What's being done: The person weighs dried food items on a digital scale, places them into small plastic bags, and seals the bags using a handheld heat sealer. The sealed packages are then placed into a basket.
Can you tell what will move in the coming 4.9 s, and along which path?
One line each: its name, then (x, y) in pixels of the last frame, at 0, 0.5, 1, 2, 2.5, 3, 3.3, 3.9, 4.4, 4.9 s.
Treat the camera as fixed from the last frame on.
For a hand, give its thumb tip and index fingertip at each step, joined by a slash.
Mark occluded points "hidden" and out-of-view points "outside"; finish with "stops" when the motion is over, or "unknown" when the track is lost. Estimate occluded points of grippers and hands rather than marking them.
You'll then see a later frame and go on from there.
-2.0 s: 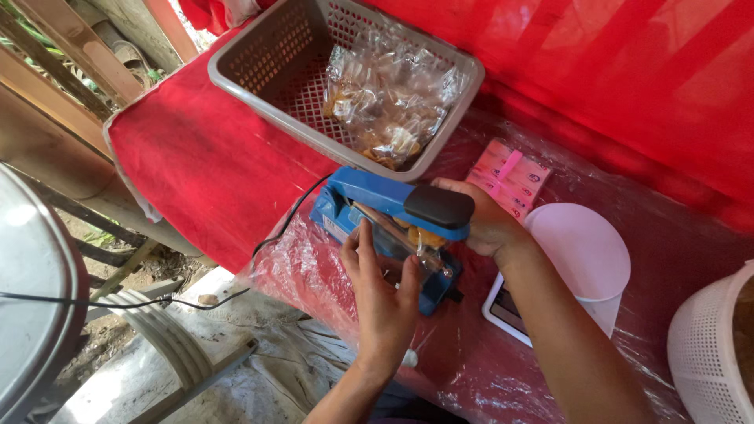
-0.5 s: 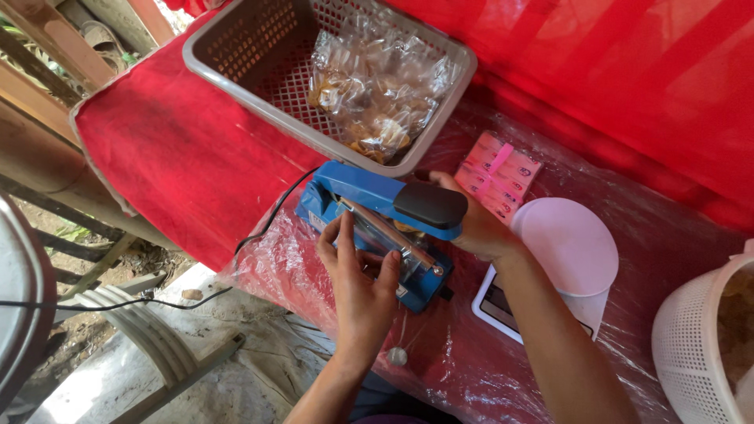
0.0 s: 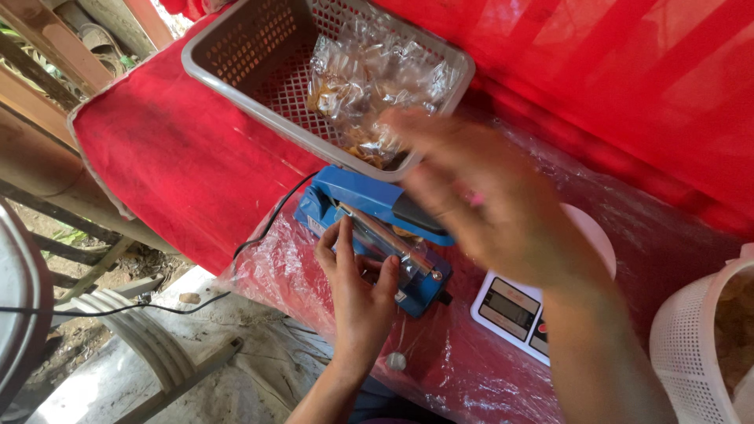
clear bag filled with dried chips: (397, 241) (381, 243) (379, 240) (378, 239) (379, 238) (379, 237) (379, 237) (380, 239) (397, 237) (397, 240)
right hand: (419, 186)/(397, 136) (401, 246)/(381, 203) (404, 246)/(383, 208) (406, 244)/(384, 206) (404, 241)/(385, 203) (403, 242)/(383, 205) (404, 241)/(384, 204) (405, 246)/(383, 203) (493, 166)/(454, 142) (420, 204)/(413, 202)

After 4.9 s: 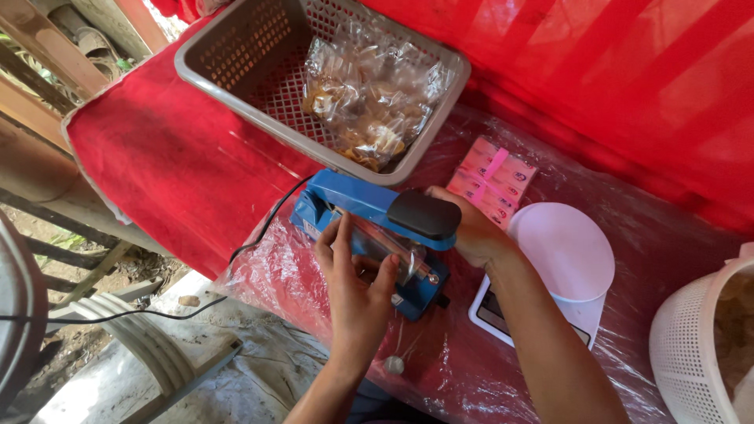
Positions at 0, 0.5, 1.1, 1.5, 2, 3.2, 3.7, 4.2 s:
clear bag filled with dried chips: (396, 245) (393, 247) (384, 246) (378, 244) stops
right hand: (418, 209)/(412, 207) (435, 186)/(433, 172) (384, 221)/(366, 183) (404, 239)/(381, 203) (405, 248)/(384, 210) stops

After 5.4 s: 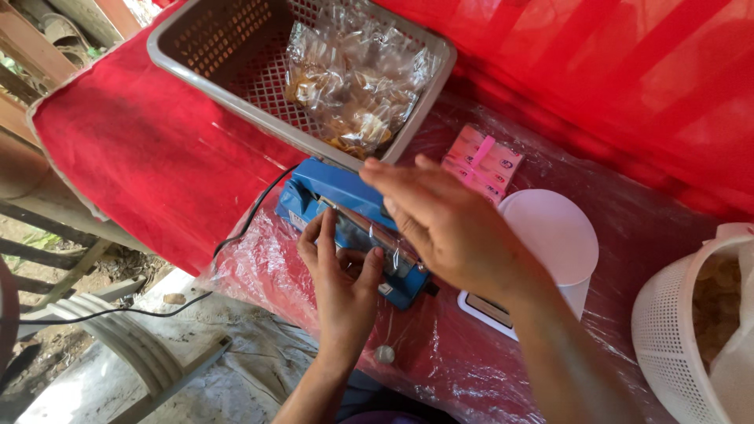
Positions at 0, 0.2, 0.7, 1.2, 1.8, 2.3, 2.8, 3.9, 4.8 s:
clear bag filled with dried chips: (377, 237) (383, 240) (517, 267) (611, 233) (598, 232) (581, 247) (490, 39) (349, 89) (349, 89)
left hand: (376, 251)/(328, 208) (377, 251)/(332, 207) (530, 294)/(573, 245) (592, 248)/(591, 233) (583, 231)/(582, 224) (574, 246)/(568, 233) (517, 233)/(497, 188) (483, 225)/(480, 200) (491, 262)/(489, 236)
right hand: (385, 217)/(364, 176) (426, 189)/(407, 143) (577, 265)/(560, 204) (589, 265)/(600, 234) (596, 246)/(589, 231) (617, 238)/(607, 215) (529, 17)/(532, 13) (447, 56)/(447, 53) (481, 194)/(477, 186)

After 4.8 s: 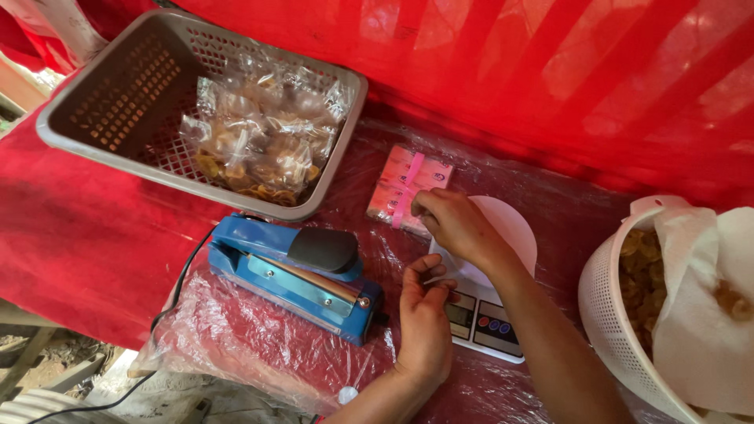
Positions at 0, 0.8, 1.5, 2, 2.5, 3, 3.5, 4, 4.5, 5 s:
small clear plastic bag: (412, 192) (419, 207) (510, 236) (523, 257) (530, 248) (533, 255) (544, 251) (525, 260) (520, 308) (523, 303)
left hand: (443, 285)/(438, 259) (432, 256)/(418, 224) (469, 256)/(470, 228) (496, 268)/(505, 267) (502, 252)/(494, 268) (484, 242)/(482, 240) (502, 266)/(498, 273) (503, 248)/(500, 250) (530, 298)/(525, 289) (527, 271)/(504, 288)
right hand: (425, 218)/(419, 210) (412, 230)/(418, 223) (566, 227)/(552, 229) (593, 264)/(582, 258) (579, 259)/(572, 254) (596, 258)/(582, 266) (602, 265)/(589, 274) (554, 266)/(544, 279) (542, 269)/(531, 263) (552, 262)/(545, 284)

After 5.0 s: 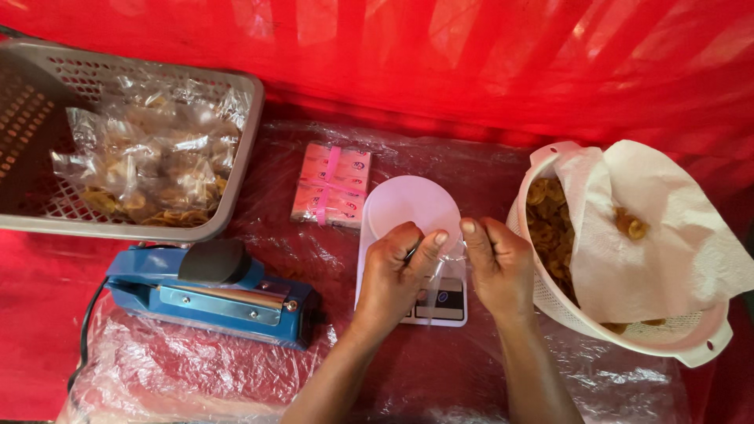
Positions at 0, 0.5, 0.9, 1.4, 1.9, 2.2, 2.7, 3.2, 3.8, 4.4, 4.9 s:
small clear plastic bag: (444, 272) (455, 253) (473, 248) (473, 256) (476, 262) (500, 248) (501, 244) (490, 246) (492, 242) (504, 244) (494, 230)
left hand: (442, 241)/(425, 262) (444, 246)/(435, 206) (431, 218)/(418, 175) (471, 252)/(467, 225) (481, 250)/(462, 224) (486, 286)/(513, 277) (462, 262)/(498, 243) (462, 251)/(481, 247) (472, 245)/(499, 216) (500, 253)/(512, 224) (479, 229)/(487, 197)
right hand: (463, 228)/(463, 250) (483, 267)/(482, 223) (489, 233)/(479, 235) (502, 241)/(497, 243) (483, 253)/(486, 247) (523, 240)/(532, 231) (544, 238)/(541, 226) (528, 260)/(523, 225) (528, 248)/(526, 239) (532, 246)/(532, 231) (564, 232)/(555, 217)

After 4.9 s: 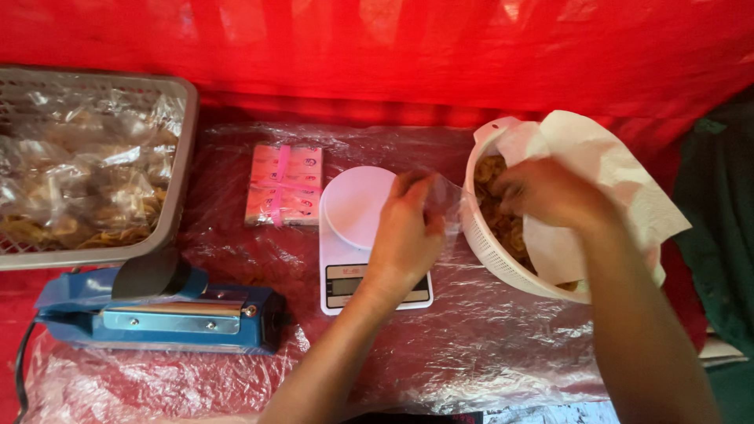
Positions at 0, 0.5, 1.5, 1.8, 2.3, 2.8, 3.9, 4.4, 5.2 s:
small clear plastic bag: (444, 212) (450, 217) (455, 221) (451, 222) (449, 209) (459, 214) (463, 219) stops
pinch of dried yellow chips: hidden hidden (526, 192) (459, 204) hidden hidden hidden hidden hidden
pinch of dried yellow chips: hidden hidden hidden hidden hidden hidden (501, 201) (463, 203) hidden
left hand: (430, 213)/(435, 180) (439, 217)/(448, 184) (439, 219)/(446, 182) (440, 216)/(447, 185) (442, 211)/(443, 178) (441, 221)/(451, 187) (449, 215)/(456, 180) (453, 217)/(460, 187) (445, 208)/(452, 172)
right hand: (511, 207)/(502, 193) (490, 236)/(481, 223) (522, 185)/(519, 174) (459, 209)/(458, 195) (488, 227)/(480, 218) (487, 240)/(482, 230) (509, 210)/(508, 198) (473, 217)/(475, 201) (482, 243)/(481, 238)

